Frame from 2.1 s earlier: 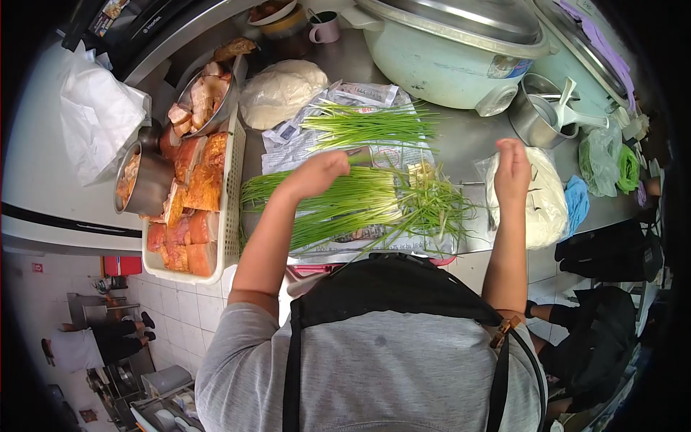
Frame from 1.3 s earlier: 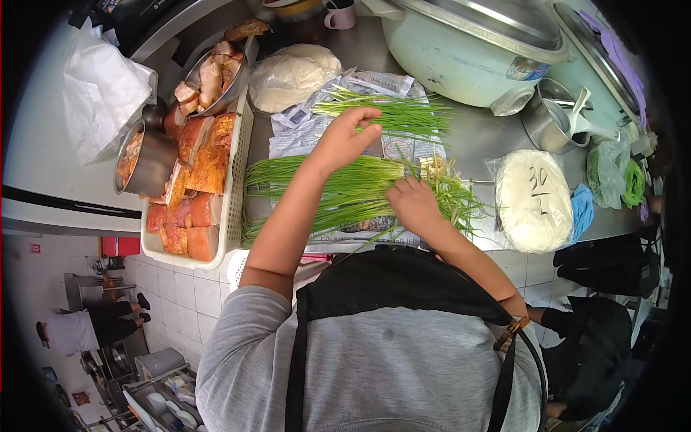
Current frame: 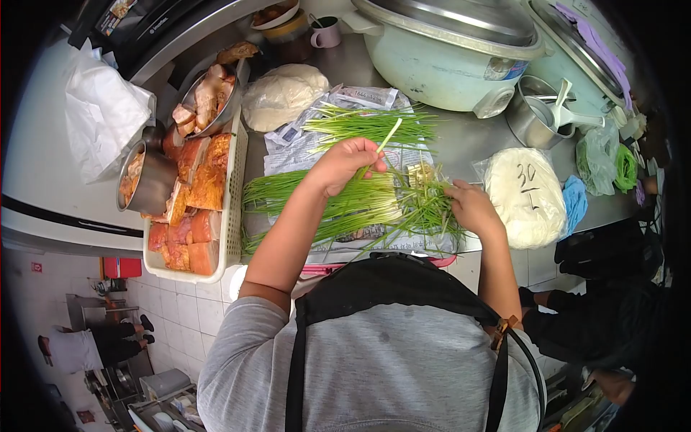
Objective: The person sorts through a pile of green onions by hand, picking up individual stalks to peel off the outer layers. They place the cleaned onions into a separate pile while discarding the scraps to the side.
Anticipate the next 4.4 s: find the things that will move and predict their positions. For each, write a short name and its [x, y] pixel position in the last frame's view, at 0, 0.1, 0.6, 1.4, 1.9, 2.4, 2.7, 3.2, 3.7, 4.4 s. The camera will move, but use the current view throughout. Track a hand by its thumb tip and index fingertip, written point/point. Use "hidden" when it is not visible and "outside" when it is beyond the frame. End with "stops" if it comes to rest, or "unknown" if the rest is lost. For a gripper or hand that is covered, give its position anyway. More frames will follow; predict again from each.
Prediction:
green onion stalk: [363, 171] [367, 163] [396, 141] [402, 126] [351, 107] [362, 122] hidden hidden hidden hidden
green onion stalk: hidden hidden hidden hidden hidden hidden hidden [350, 212] [367, 200] [384, 140]
left hand: [379, 153]/[381, 157] [387, 146]/[388, 147] [397, 127]/[396, 128] [402, 107]/[405, 108] [304, 75]/[307, 76] [325, 119]/[331, 122] [333, 119]/[341, 119] [383, 190]/[388, 196] [391, 182]/[395, 191] [369, 109]/[376, 107]
right hand: [458, 196]/[451, 185] [443, 188]/[437, 177] [420, 144]/[409, 148] [423, 128]/[413, 135] [440, 172]/[433, 177] [440, 194]/[438, 189] [393, 215]/[390, 214] [405, 190]/[406, 188] [454, 174]/[460, 169] [402, 165]/[392, 177]

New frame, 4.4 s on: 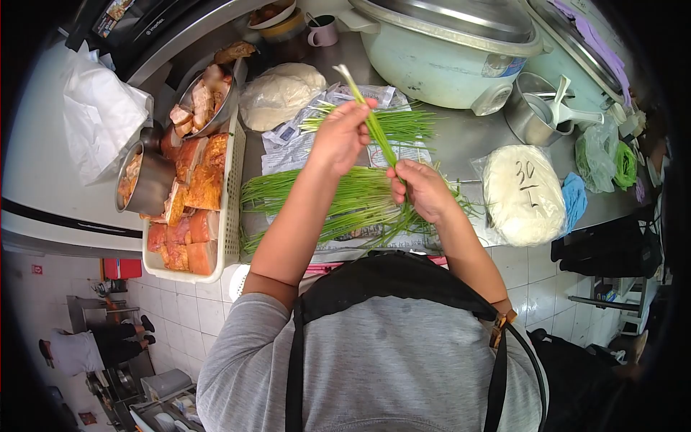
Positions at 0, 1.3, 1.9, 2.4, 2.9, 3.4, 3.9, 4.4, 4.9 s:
green onion stalk: hidden hidden [335, 215] [339, 218] [346, 208] [368, 197] [372, 198] [361, 144] [359, 108]
left hand: [365, 107]/[372, 105] [345, 133]/[348, 126] [375, 199]/[378, 197] [375, 209]/[374, 207] [379, 187]/[379, 188] [393, 183]/[396, 189] [392, 185]/[396, 193] [347, 109]/[357, 108] [319, 101]/[326, 98]
right hand: [399, 163]/[389, 175] [390, 215]/[390, 213] [389, 206]/[387, 204] [393, 199]/[394, 196] [432, 168]/[432, 164] [410, 164]/[407, 167] [435, 143]/[429, 143] [382, 185]/[370, 189] [457, 158]/[451, 159]

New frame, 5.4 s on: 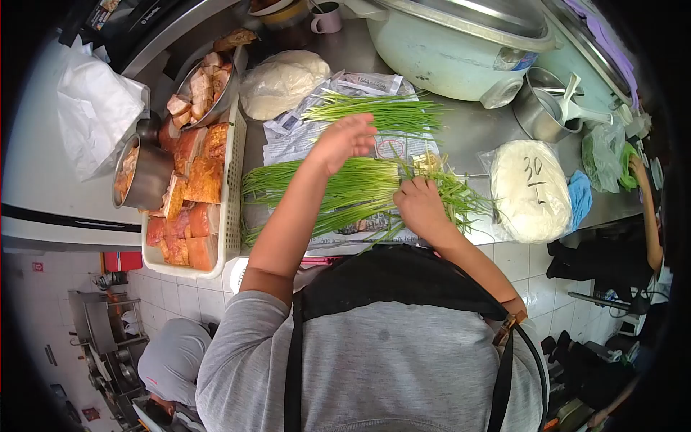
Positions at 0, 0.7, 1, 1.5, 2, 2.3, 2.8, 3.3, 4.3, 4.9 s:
green onion stalk: hidden [355, 179] [357, 186] [358, 176] [393, 147] [364, 117] [368, 110] hidden hidden hidden
green onion stalk: hidden hidden hidden hidden hidden hidden hidden [347, 202] [368, 172] [374, 119]
left hand: [365, 122]/[371, 121] [384, 171]/[384, 180] [392, 177]/[388, 180] [389, 174]/[386, 176] [391, 113]/[402, 116] [340, 99]/[347, 99] [333, 106]/[343, 109] [370, 156]/[377, 162] [377, 154]/[385, 161] [350, 102]/[356, 102]
right hand: [404, 203]/[402, 200] [442, 168]/[444, 162] [418, 175]/[420, 162] [481, 145]/[479, 147] [395, 181]/[384, 180] [439, 167]/[433, 172] [434, 187]/[433, 186] [405, 193]/[405, 190] [446, 183]/[452, 164] [449, 158]/[443, 161]

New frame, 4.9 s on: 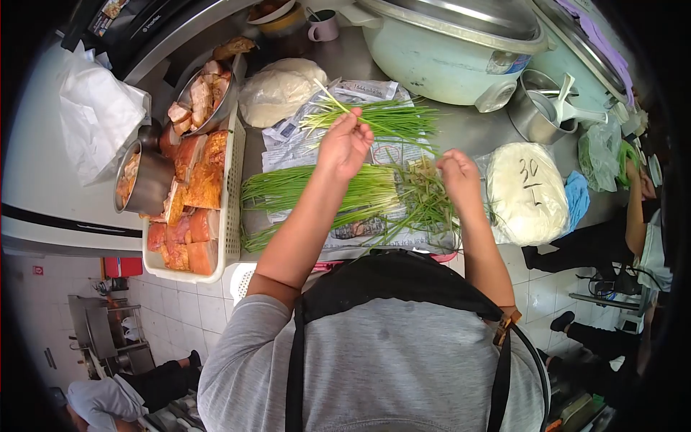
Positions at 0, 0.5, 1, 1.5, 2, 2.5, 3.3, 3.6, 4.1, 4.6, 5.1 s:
green onion stalk: hidden hidden hidden [337, 205] [340, 193] [358, 187] [375, 130] [355, 118] [349, 88] hidden hidden
left hand: [345, 109]/[351, 109] [341, 110]/[348, 112] [362, 137]/[372, 136] [375, 179]/[378, 178] [373, 182]/[372, 185] [391, 181]/[389, 184] [360, 88]/[370, 88] [316, 93]/[322, 92] [301, 89]/[306, 83] [329, 108]/[339, 106] [369, 201]/[367, 209]
right hand: [443, 162]/[437, 165] [417, 198]/[414, 193] [390, 209]/[390, 207] [390, 204]/[391, 204] [456, 166]/[456, 163] [434, 165]/[437, 159] [395, 176]/[378, 184] [423, 171]/[416, 176] [501, 146]/[500, 143] [395, 211]/[393, 209] [391, 200]/[394, 195]

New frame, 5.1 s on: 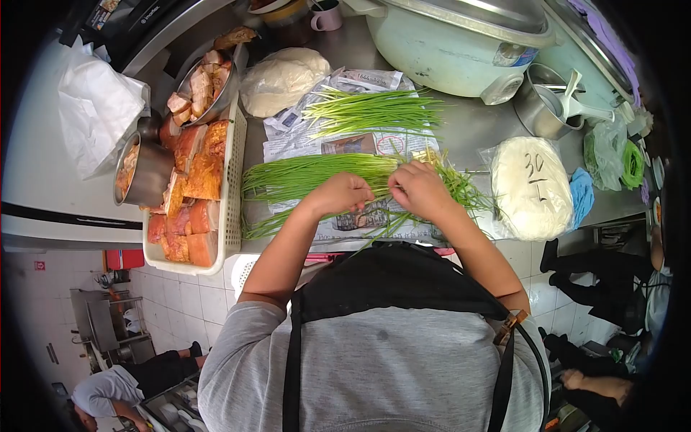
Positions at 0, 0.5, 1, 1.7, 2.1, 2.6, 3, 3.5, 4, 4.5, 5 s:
green onion stalk: [335, 207] [343, 194] [353, 184] [377, 176] [382, 171] [395, 172] [383, 165] [371, 116] [371, 87] hidden hidden
left hand: [372, 192]/[370, 200] [372, 183]/[374, 195] [373, 174]/[377, 189] [391, 164]/[395, 168] [391, 161]/[396, 166] [407, 154]/[410, 159] [390, 153]/[392, 157] [350, 91]/[357, 91] [325, 82]/[332, 78] [335, 101]/[344, 100] [367, 178]/[370, 178]
right hand: [395, 191]/[397, 187] [403, 178]/[405, 170] [433, 157]/[438, 154] [420, 166]/[423, 152] [490, 112]/[477, 116] [420, 123]/[420, 119] [495, 116]/[492, 125] [409, 169]/[400, 176] [456, 178]/[459, 172] [389, 199]/[387, 196] [382, 204]/[381, 202]

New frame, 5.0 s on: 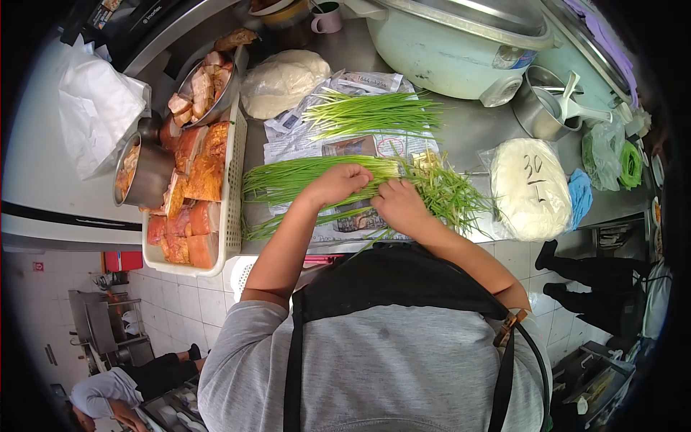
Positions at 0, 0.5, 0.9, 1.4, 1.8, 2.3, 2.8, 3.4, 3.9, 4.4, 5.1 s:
green onion stalk: [329, 206] [350, 187] [359, 180] [361, 173] [350, 167] [378, 180] [365, 138] [364, 106] [372, 104] hidden hidden
green onion stalk: hidden hidden hidden hidden hidden hidden hidden hidden hidden [330, 186] [358, 176]
thin green onion leaf: hidden hidden hidden hidden [475, 148] [443, 169] hidden hidden hidden hidden hidden
left hand: [368, 179]/[371, 180] [372, 176]/[375, 182] [381, 168]/[384, 171] [381, 165]/[381, 165] [367, 157]/[370, 163] [400, 174]/[402, 181] [376, 114]/[383, 119] [334, 74]/[341, 73] [338, 95]/[349, 99] [352, 133]/[358, 136] [372, 158]/[376, 165]
right hand: [383, 206]/[382, 204] [407, 165]/[419, 146] [398, 166]/[401, 168] [395, 168]/[397, 168] [510, 124]/[508, 127] [461, 144]/[459, 144] [461, 156]/[476, 134] [422, 161]/[422, 167] [441, 175]/[442, 170] [384, 186]/[386, 184] [435, 152]/[440, 159]

